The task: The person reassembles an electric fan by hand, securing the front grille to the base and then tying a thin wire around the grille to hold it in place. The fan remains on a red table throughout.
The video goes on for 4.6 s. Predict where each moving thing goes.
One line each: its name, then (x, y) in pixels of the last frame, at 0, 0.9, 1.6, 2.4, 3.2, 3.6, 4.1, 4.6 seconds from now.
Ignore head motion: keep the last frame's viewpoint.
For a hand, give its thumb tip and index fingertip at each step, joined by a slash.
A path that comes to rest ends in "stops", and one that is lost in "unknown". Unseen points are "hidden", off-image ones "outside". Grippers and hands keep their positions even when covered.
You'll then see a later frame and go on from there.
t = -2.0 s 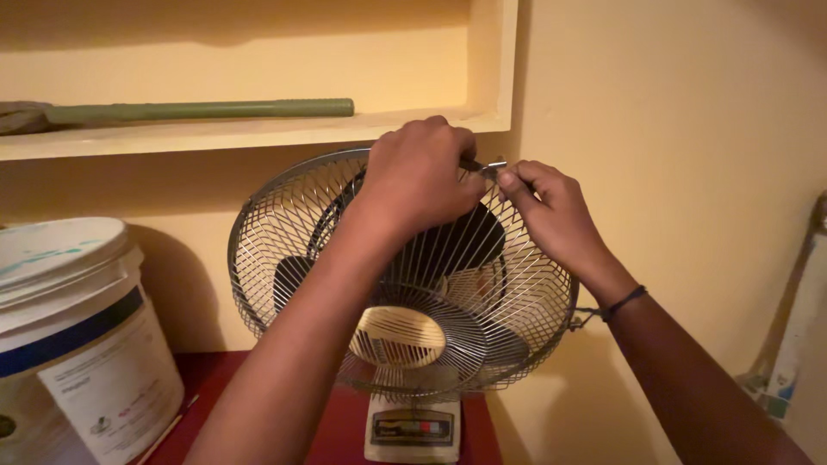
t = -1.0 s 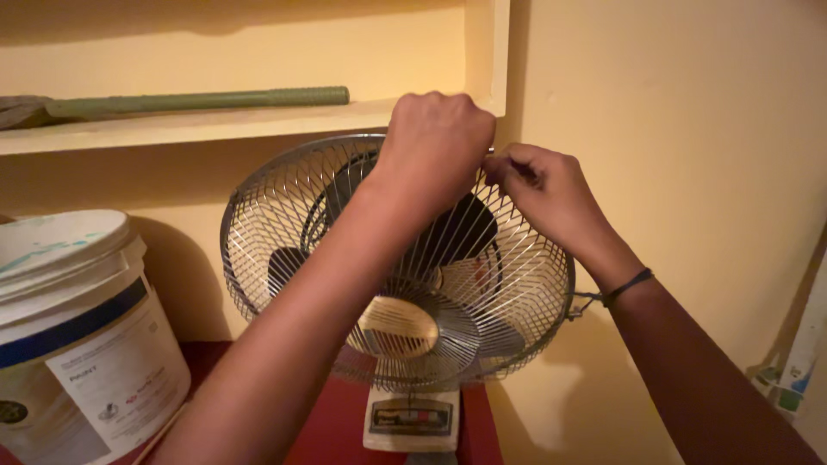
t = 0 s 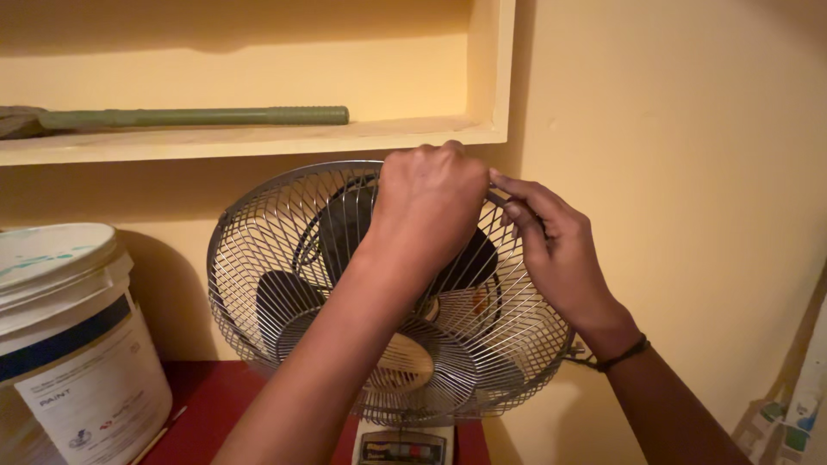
round metal wire fan grille: (392, 294) (395, 294) (394, 294) (391, 293) (389, 295) (385, 295) (373, 291) (376, 295)
left hand: (462, 188)/(460, 191) (458, 196)/(456, 186) (446, 174)/(446, 166) (440, 176)/(439, 171) (440, 172)/(446, 166) (447, 170)/(440, 168) (435, 198)/(434, 185) (433, 173)/(434, 169)
right hand: (509, 209)/(493, 175) (515, 208)/(494, 177) (509, 208)/(491, 179) (508, 210)/(490, 189) (518, 219)/(493, 196) (509, 208)/(491, 181) (520, 231)/(477, 186) (505, 218)/(488, 185)

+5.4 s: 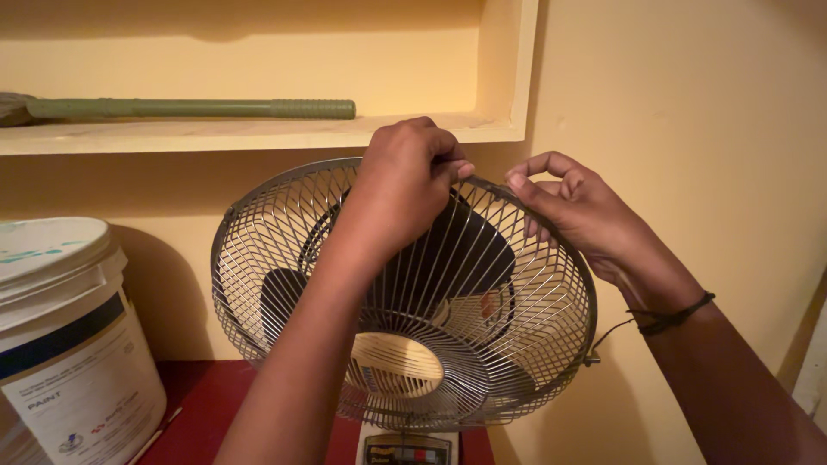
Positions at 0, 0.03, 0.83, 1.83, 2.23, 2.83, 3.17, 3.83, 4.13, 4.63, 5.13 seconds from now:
round metal wire fan grille: (403, 294) (403, 295) (402, 296) (410, 291) (405, 289) (395, 282) (399, 274) stops
left hand: (468, 167)/(458, 163) (468, 166)/(458, 163) (468, 166)/(456, 164) (499, 216)/(463, 156) (352, 199)/(323, 155) (283, 221)/(258, 176) (296, 243)/(273, 187) (450, 387)/(441, 345) (525, 403)/(513, 356) (558, 420)/(566, 391) (555, 417)/(557, 390)
right hand: (514, 178)/(515, 185) (514, 178)/(515, 184) (544, 216)/(515, 193) (552, 227)/(523, 182) (547, 217)/(533, 187) (552, 240)/(559, 206) (518, 389)/(535, 358) outside/(575, 434) outside/(597, 446) outside/(621, 453) (594, 444)/(601, 401)

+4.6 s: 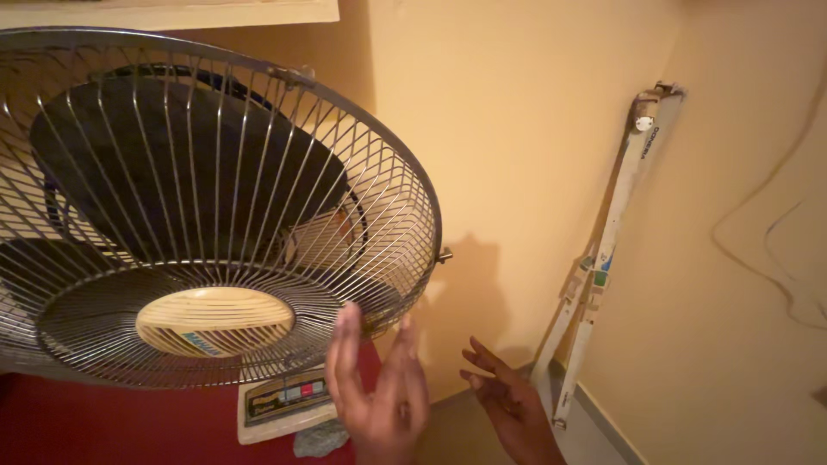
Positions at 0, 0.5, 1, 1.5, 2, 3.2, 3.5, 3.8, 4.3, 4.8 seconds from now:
round metal wire fan grille: (200, 220) (200, 220) (200, 220) (181, 218) (188, 223) (206, 241) (210, 262) (205, 286) (217, 272) (209, 252)
left hand: (404, 345)/(406, 317) (403, 343)/(400, 317) (392, 350)/(382, 311) (401, 352)/(394, 336) (395, 348)/(386, 313) (436, 311)/(427, 292) (442, 287)/(432, 272) (445, 278)/(437, 268) (437, 288)/(425, 273) (465, 278)/(431, 268)
right hand: (475, 382)/(474, 345) (450, 348)/(453, 307) (448, 290)/(468, 252) (433, 285)/(456, 246) (434, 289)/(456, 252) (426, 305)/(415, 285) (420, 301)/(409, 281) (416, 292)/(404, 284) (428, 278)/(424, 267) (435, 286)/(427, 275)

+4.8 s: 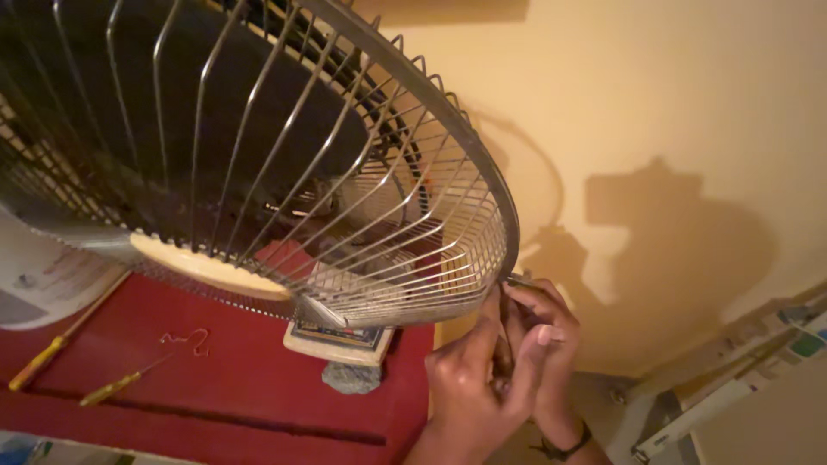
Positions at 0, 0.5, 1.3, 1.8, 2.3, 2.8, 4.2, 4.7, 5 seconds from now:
left hand: (543, 333)/(503, 293) (526, 328)/(490, 279) (531, 329)/(498, 278) (506, 328)/(490, 290) (471, 339)/(467, 314) (478, 351)/(476, 335) (488, 321)/(489, 302) stops
right hand: (513, 307)/(511, 287) (530, 323)/(548, 282) (514, 322)/(527, 293) (506, 316)/(527, 288) (507, 299)/(519, 292) (513, 296)/(513, 279) (514, 286)/(491, 283) (507, 277)/(493, 278) (513, 279)/(491, 273)

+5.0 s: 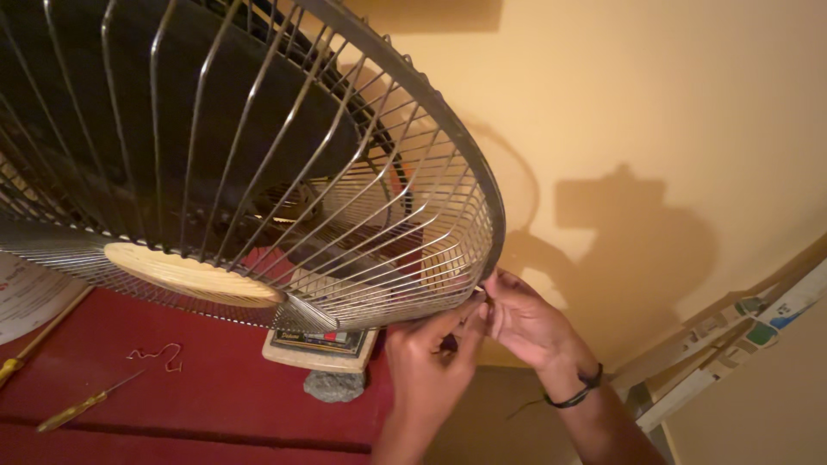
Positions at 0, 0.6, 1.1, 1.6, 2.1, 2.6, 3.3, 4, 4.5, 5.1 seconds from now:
round metal wire fan grille: (246, 171) (244, 174) (239, 174) (241, 168) (225, 150) (226, 167) (226, 167) (226, 167) (226, 167) (267, 193)
left hand: (478, 311)/(476, 296) (478, 315)/(477, 295) (478, 310)/(476, 294) (480, 313)/(481, 294) (438, 327)/(439, 309) (390, 345)/(392, 322) (404, 458)/(417, 434) (138, 372)/(152, 345) (102, 256)/(127, 240) (140, 246)/(164, 241)
right hand: (494, 278)/(473, 273) (503, 259)/(456, 262) (493, 260)/(455, 266) (503, 265)/(471, 262) (516, 269)/(493, 257) (486, 341)/(472, 314) outside/(495, 442) (333, 429)/(340, 400) (218, 332)/(211, 308) (254, 292)/(247, 284)

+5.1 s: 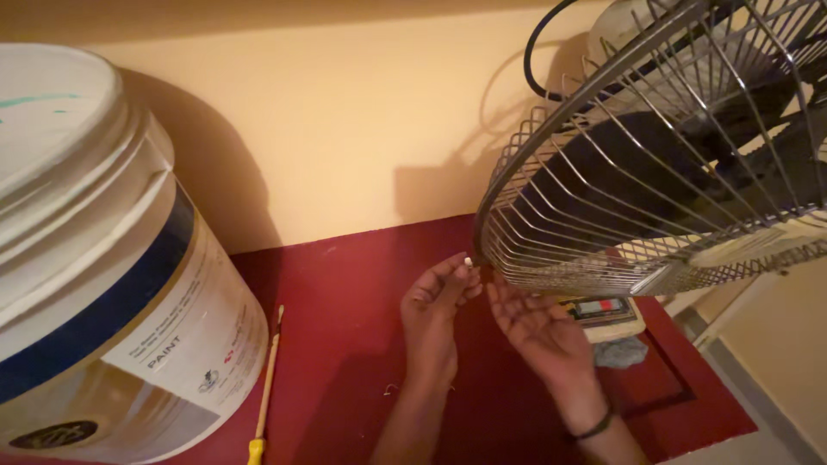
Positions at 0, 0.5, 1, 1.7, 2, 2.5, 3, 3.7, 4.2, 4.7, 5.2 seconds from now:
round metal wire fan grille: (678, 161) (692, 175) (696, 194) (665, 211) (660, 215) (681, 205) (726, 195) (715, 198) (717, 200) (719, 200) (731, 195)
left hand: (461, 269)/(467, 259) (468, 285)/(469, 279) (491, 305)/(486, 288) (494, 303)/(487, 299) (499, 299)/(498, 291) (498, 305)/(501, 288) (503, 311)/(512, 290) (503, 314)/(505, 298) (503, 308)/(507, 296) (503, 316)/(506, 297) (498, 311)/(497, 294)
right hand: (541, 290)/(534, 283) (530, 297)/(521, 284) (534, 313)/(523, 300) (538, 312)/(534, 294) (536, 313)/(533, 302) (529, 306)/(522, 292) (522, 321)/(513, 297) (520, 324)/(512, 301) (522, 315)/(514, 296) (523, 316)/(511, 300) (519, 316)/(506, 301)

